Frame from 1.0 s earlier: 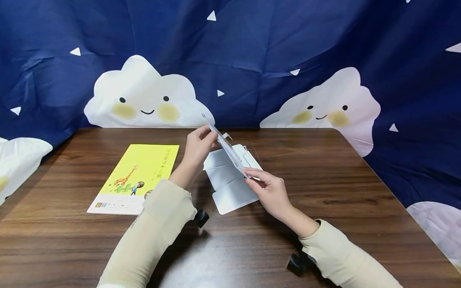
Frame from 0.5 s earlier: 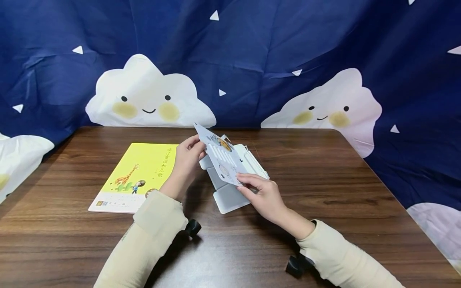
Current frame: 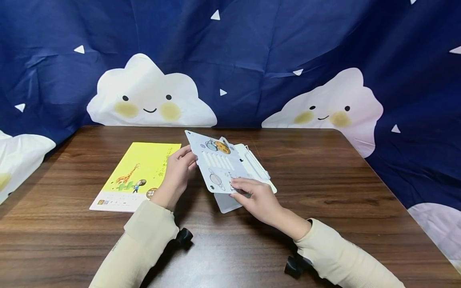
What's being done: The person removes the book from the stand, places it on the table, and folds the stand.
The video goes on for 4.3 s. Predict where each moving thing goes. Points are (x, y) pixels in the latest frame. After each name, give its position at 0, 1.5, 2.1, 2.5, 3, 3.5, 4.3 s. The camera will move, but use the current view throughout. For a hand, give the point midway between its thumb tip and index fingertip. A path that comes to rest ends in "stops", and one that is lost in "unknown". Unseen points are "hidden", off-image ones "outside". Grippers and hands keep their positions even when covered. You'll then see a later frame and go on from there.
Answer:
white folding book stand with space drawings: (228, 168) (225, 176) stops
left hand: (203, 151) (193, 176) (193, 179) stops
right hand: (236, 190) (228, 205) (227, 206) (228, 208) (231, 202) (257, 169) (271, 171)

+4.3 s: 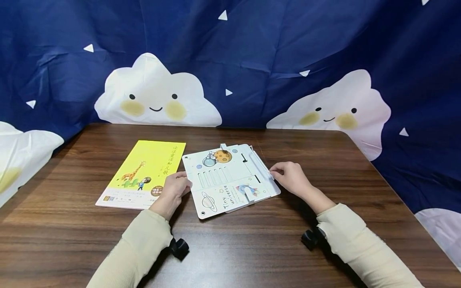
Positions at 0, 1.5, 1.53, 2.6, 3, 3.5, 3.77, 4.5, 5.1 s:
left hand: (198, 180) (200, 170) (200, 170) (202, 166) stops
right hand: (275, 172) (277, 178) (277, 178) (273, 185) (272, 187) (272, 187) (268, 187) (245, 196) (245, 195)

